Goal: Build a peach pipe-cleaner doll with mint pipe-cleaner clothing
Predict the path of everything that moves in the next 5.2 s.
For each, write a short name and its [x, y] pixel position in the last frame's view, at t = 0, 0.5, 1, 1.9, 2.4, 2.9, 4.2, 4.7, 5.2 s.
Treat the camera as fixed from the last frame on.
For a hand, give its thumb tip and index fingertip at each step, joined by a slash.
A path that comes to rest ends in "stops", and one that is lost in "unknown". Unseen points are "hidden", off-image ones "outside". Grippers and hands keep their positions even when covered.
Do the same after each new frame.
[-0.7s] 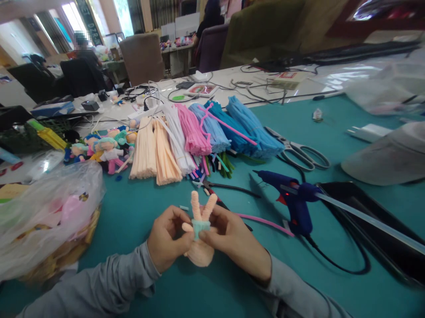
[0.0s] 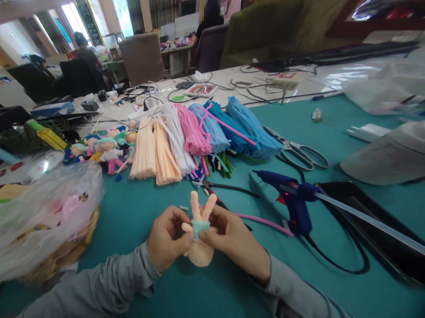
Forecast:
peach pipe-cleaner doll with mint top: [200, 228] [200, 228] [199, 229] [200, 229] [199, 229] [199, 229] [201, 221] [191, 211] [180, 214]
left hand: [196, 231]/[187, 225] [196, 231]/[187, 224] [196, 231]/[187, 224] [196, 231]/[187, 224] [196, 231]/[187, 224] [197, 232]/[187, 225] [192, 229]/[188, 214] [179, 206]/[172, 191] [168, 192]/[170, 188]
right hand: [195, 233]/[195, 218] [195, 233]/[195, 218] [194, 232]/[194, 217] [196, 233]/[194, 216] [196, 233]/[194, 217] [196, 233]/[194, 218] [202, 209]/[200, 206] [213, 200]/[206, 195] [189, 225]/[194, 217]

